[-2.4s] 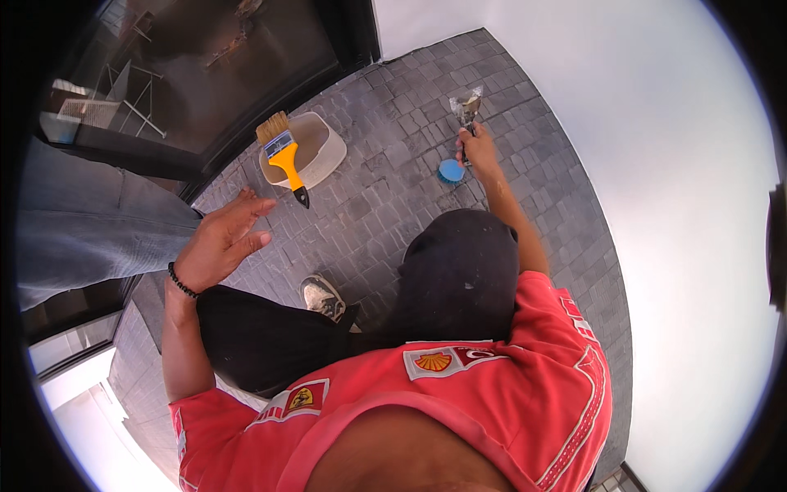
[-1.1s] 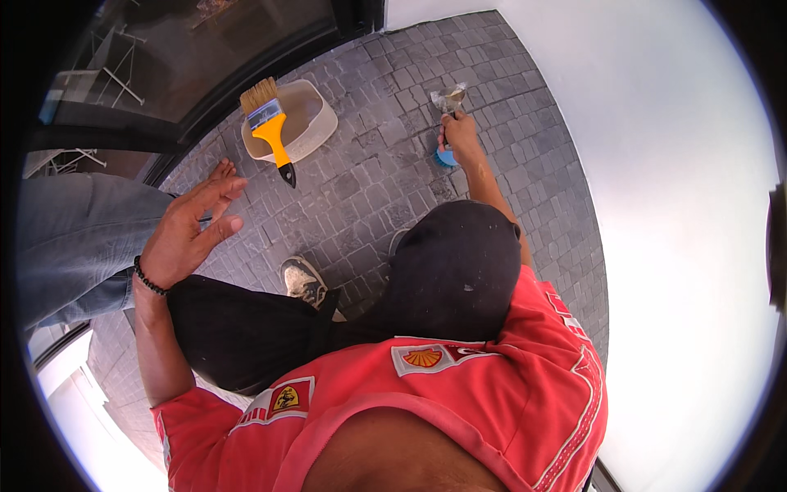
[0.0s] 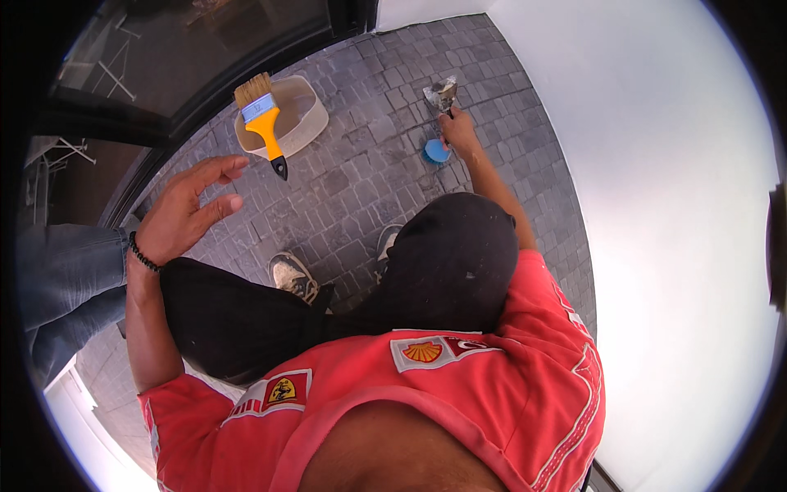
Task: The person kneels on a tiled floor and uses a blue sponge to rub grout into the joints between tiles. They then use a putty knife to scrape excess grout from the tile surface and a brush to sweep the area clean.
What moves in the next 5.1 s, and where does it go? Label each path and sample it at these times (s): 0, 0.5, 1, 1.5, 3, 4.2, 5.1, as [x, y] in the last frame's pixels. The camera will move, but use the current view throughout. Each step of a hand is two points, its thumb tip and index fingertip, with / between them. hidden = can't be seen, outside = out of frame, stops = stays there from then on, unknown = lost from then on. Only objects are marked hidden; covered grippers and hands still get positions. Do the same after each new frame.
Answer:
metal putty knife with black handle: [445, 105] [438, 104] [436, 103] [434, 101] [364, 192] stops
small round blue scrub brush: [437, 151] [437, 151] [437, 151] [437, 151] [444, 133] [462, 111] [420, 102]
left hand: [243, 206]/[244, 161] [240, 202]/[241, 159] [237, 199]/[240, 157] [236, 196]/[239, 156] [247, 202]/[247, 170] [377, 210]/[380, 177] [387, 183]/[353, 136]
right hand: [439, 115]/[439, 118] [435, 119]/[440, 112] [436, 118]/[443, 104] [437, 114]/[438, 111] [443, 135]/[445, 118] [452, 116]/[462, 98] [429, 106]/[425, 86]

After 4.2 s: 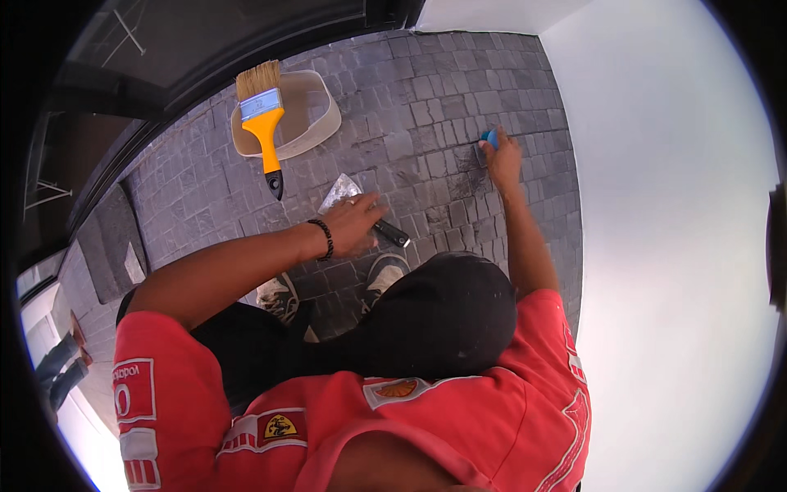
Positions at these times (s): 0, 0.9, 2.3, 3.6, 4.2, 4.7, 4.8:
small round blue scrub brush: [489, 141] [447, 121] [452, 118] [460, 47] [458, 169] [451, 115] [449, 147]
left hand: [376, 238]/[386, 200] [391, 202]/[364, 143] [391, 202]/[365, 145] [390, 206]/[361, 151] [389, 205]/[358, 148] stops
right hand: [476, 142]/[492, 125] [455, 127]/[454, 103] [454, 119]/[446, 95] [448, 55]/[461, 36] [461, 184]/[458, 156] [457, 128]/[463, 105] [459, 154]/[460, 129]

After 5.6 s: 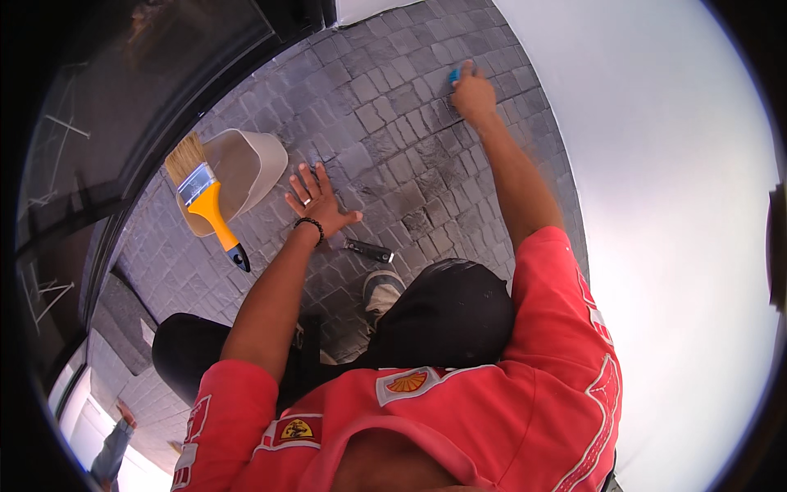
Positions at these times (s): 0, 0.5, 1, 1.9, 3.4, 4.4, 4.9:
metal putty knife with black handle: [344, 242] [344, 242] [344, 242] [344, 242] [377, 217] [430, 199] [432, 199]
small round blue scrub brush: [457, 79] [463, 107] [451, 135] [417, 205] [422, 228] hidden hidden
right hand: [448, 90]/[462, 68] [466, 109]/[463, 84] [457, 137]/[454, 109] [427, 212]/[433, 183] [424, 224]/[429, 198] [432, 203]/[430, 197] [433, 203]/[431, 198]

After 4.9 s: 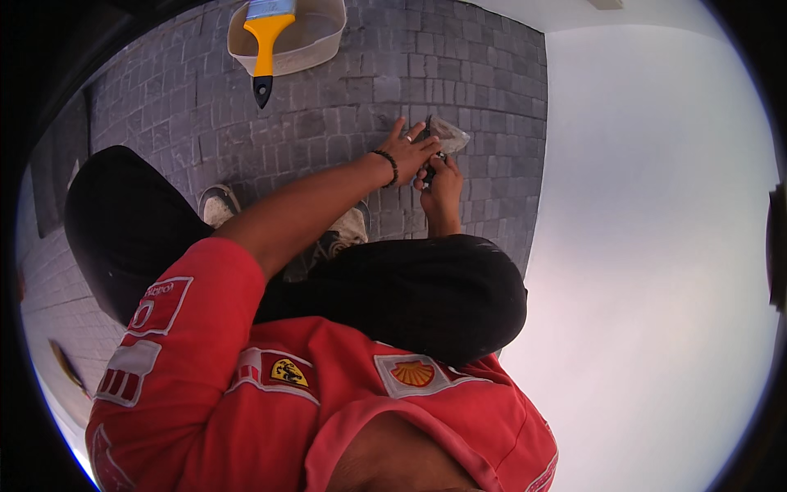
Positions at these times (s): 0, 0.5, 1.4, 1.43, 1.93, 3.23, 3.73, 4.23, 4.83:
metal putty knife with black handle: [443, 148] [445, 146] [446, 147] [446, 146] [448, 146] [467, 164] [467, 157] [476, 152] [482, 130]
left hand: [412, 179]/[436, 146] [412, 178]/[438, 144] [417, 171]/[441, 142] [417, 170]/[441, 142] [410, 164]/[444, 141] [348, 149]/[340, 91] [345, 154]/[340, 94] stops
right hand: [434, 157]/[433, 153] [434, 156]/[433, 151] [438, 155]/[437, 151] [438, 155]/[437, 151] [442, 150]/[438, 149] [460, 171]/[458, 172] [458, 166]/[457, 166] [466, 157]/[466, 158] [474, 136]/[472, 135]

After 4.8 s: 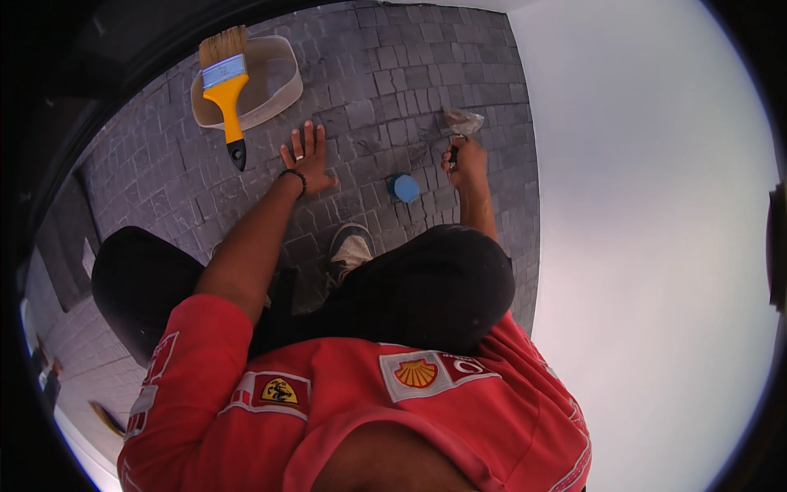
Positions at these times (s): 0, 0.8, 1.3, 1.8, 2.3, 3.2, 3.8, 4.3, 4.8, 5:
metal putty knife with black handle: [461, 133] [488, 121] [477, 102] [476, 100] [476, 100] [426, 128] [404, 113] [382, 24] stops
right hand: [456, 139]/[454, 138] [477, 128]/[477, 129] [469, 107]/[470, 107] [469, 105]/[469, 104] [470, 104]/[469, 104] [418, 144]/[418, 141] [402, 127]/[401, 128] [381, 34]/[380, 34] [372, 36]/[373, 35] [374, 36]/[376, 37]

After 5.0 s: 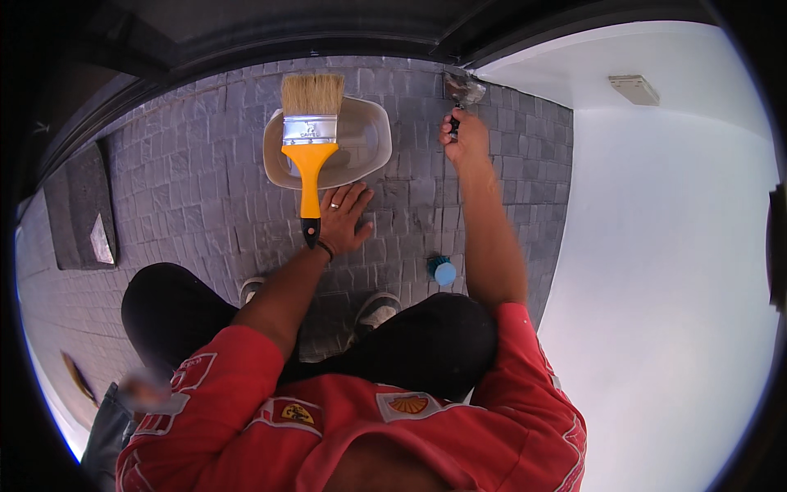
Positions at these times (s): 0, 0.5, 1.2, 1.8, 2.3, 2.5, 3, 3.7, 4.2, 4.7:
metal putty knife with black handle: [461, 102] [459, 98] [471, 103] [467, 105] [429, 155] [410, 186] [406, 192] stops
small round blue scrub brush: [443, 272] [443, 272] [443, 272] [443, 272] [443, 272] [451, 256] [470, 214] [464, 82] stops
right hand: [454, 111]/[455, 112] [455, 106]/[454, 108] [463, 112]/[464, 111] [451, 115]/[453, 118] [425, 173]/[422, 170] [419, 222]/[435, 202] [465, 223]/[484, 199] [455, 86]/[471, 78] [449, 82]/[463, 76] [449, 79]/[461, 72]

